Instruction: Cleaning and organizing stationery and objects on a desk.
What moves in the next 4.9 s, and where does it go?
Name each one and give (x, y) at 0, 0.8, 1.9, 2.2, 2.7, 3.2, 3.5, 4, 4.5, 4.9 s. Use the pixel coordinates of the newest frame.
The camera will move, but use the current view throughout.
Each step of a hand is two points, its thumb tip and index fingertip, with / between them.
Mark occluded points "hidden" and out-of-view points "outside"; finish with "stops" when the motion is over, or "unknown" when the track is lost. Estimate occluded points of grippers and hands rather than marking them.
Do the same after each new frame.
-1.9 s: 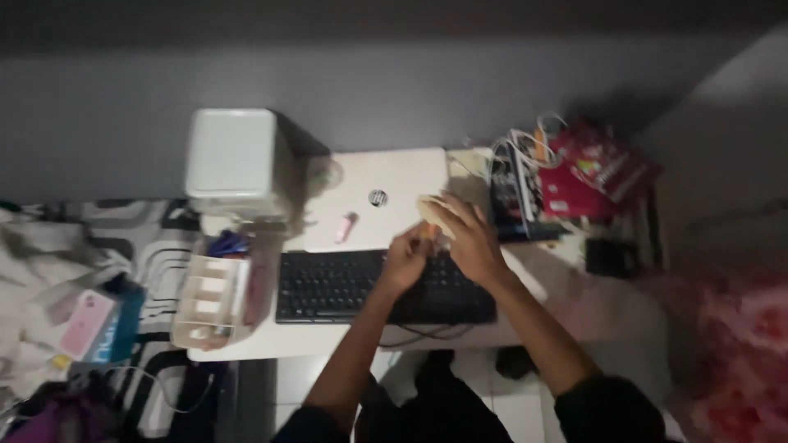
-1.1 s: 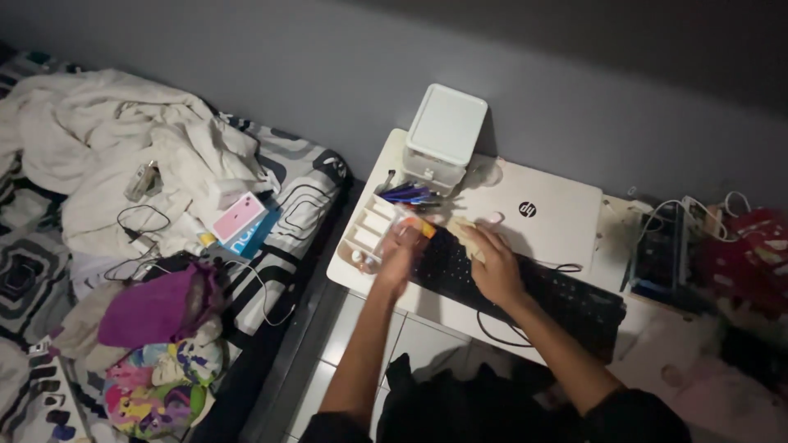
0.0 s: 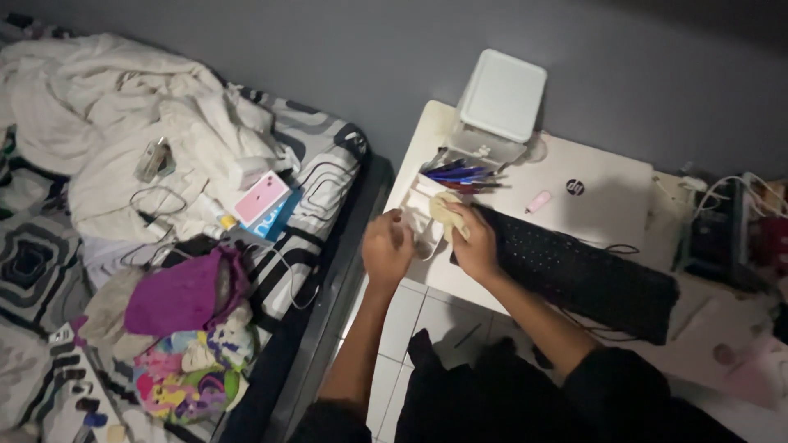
pale yellow wiping cloth: (448, 214) (588, 211) (497, 205) (460, 209) (461, 217) (487, 217) (571, 226) (741, 306) outside outside
small orange and white bottle: (401, 230) (411, 245) (411, 245) (411, 245) (411, 245) hidden hidden hidden hidden hidden
small pink stationery item: (538, 202) hidden (466, 200) (434, 211) (424, 210) stops
left hand: (406, 225)/(398, 211) (556, 214)/(552, 196) (468, 213)/(473, 194) (425, 208)/(432, 196) (413, 217)/(420, 202) (445, 211)/(447, 206) (533, 235)/(541, 222) (696, 290)/(713, 255) outside (783, 345)/outside
right hand: (457, 228)/(451, 205) (593, 220)/(600, 200) (497, 206)/(504, 193) (465, 211)/(472, 197) (466, 218)/(474, 205) (492, 217)/(495, 200) (583, 226)/(583, 215) (739, 301)/(754, 301) outside outside

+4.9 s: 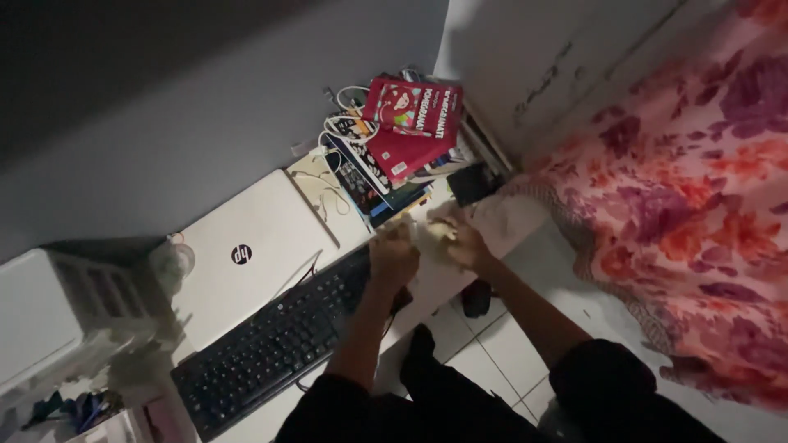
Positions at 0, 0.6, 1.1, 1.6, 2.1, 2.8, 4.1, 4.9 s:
pale yellow wiping cloth: (437, 234) (414, 234) (290, 289) outside outside outside (228, 373) (441, 287)
thin white stick: hidden hidden (267, 287) outside outside outside hidden hidden
left hand: (415, 246)/(403, 217) (400, 238)/(388, 234) (259, 294)/(258, 285) outside outside outside (121, 425)/(127, 413) (387, 295)/(379, 274)
right hand: (438, 233)/(440, 213) (415, 234)/(406, 224) (274, 275)/(267, 275) outside outside outside (224, 353)/(218, 345) (440, 271)/(441, 265)

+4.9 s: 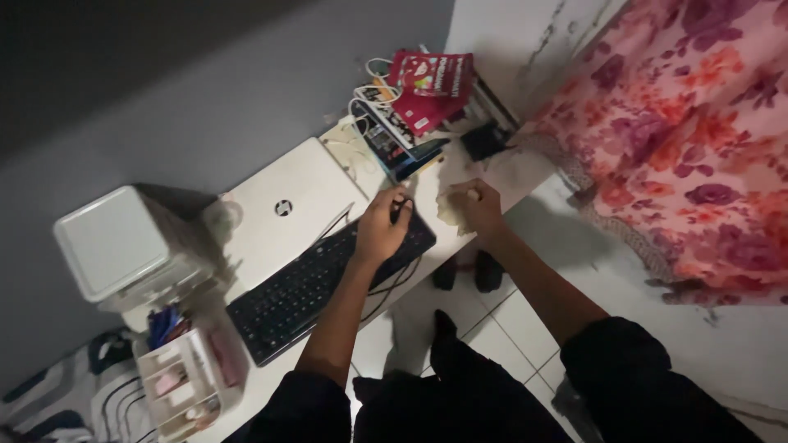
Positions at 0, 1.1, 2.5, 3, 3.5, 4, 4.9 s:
pale yellow wiping cloth: (454, 208) (446, 182) (476, 181) (430, 178) (281, 240) (147, 284) (133, 364)
pink comb: hidden hidden hidden (395, 175) (269, 219) (224, 283) (106, 378)
left hand: (409, 205)/(402, 189) (402, 195)/(398, 180) (454, 182)/(461, 183) (413, 182)/(410, 183) (261, 240)/(274, 235) (142, 305)/(201, 299) (62, 396)/(90, 377)
right hand: (453, 192)/(454, 190) (446, 165)/(449, 162) (481, 167)/(475, 162) (430, 162)/(421, 160) (275, 245)/(271, 222) (175, 284)/(147, 287) (115, 365)/(118, 351)

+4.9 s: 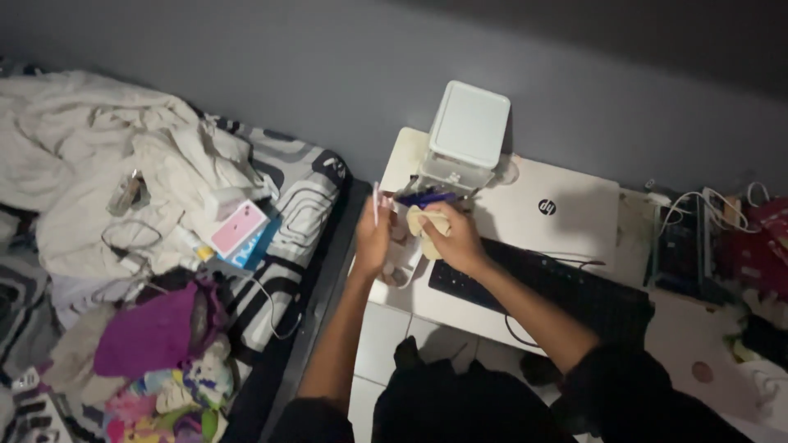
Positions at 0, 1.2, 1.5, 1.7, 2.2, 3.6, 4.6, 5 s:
pale yellow wiping cloth: (425, 229) (408, 245) (417, 258) (439, 245) (500, 254) (732, 359) (692, 347) (676, 342)
pink comb: (376, 204) (386, 241) (384, 249) (382, 255) (378, 270) stops
left hand: (384, 201)/(395, 204) (386, 263)/(376, 237) (402, 255)/(392, 229) (434, 242)/(422, 215) (479, 269)/(481, 235) (744, 379)/(743, 345) (432, 271)/(426, 257) (376, 272)/(346, 252)
right hand: (420, 219)/(426, 211) (396, 250)/(392, 236) (407, 244)/(409, 235) (445, 222)/(444, 224) (524, 236)/(516, 235) (742, 374)/(766, 364) (474, 246)/(480, 232) (424, 234)/(428, 224)

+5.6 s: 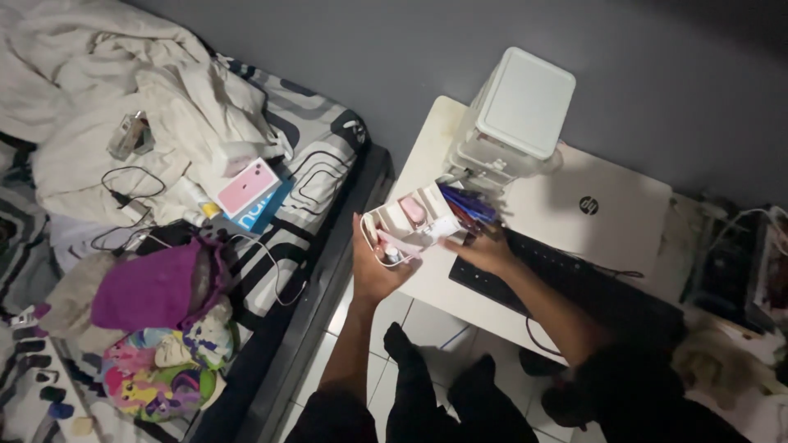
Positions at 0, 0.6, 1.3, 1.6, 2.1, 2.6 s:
small pink stationery item: (412, 209) (415, 216) (413, 212) (416, 209) (411, 204) (442, 234)
pink comb: (399, 242) (401, 249) (398, 245) (397, 242) (379, 236) (393, 268)
white desk organizer with pens: (416, 223) (416, 229) (414, 224) (416, 223) (410, 226) (437, 266)
left hand: (418, 259)/(361, 213) (420, 260)/(380, 224) (414, 259)/(375, 221) (412, 261)/(364, 216) (400, 284)/(348, 222) (425, 351)/(376, 266)
right hand: (445, 242)/(456, 209) (448, 249)/(463, 218) (450, 240)/(459, 226) (453, 242)/(466, 226) (450, 257)/(479, 222) (484, 302)/(521, 274)

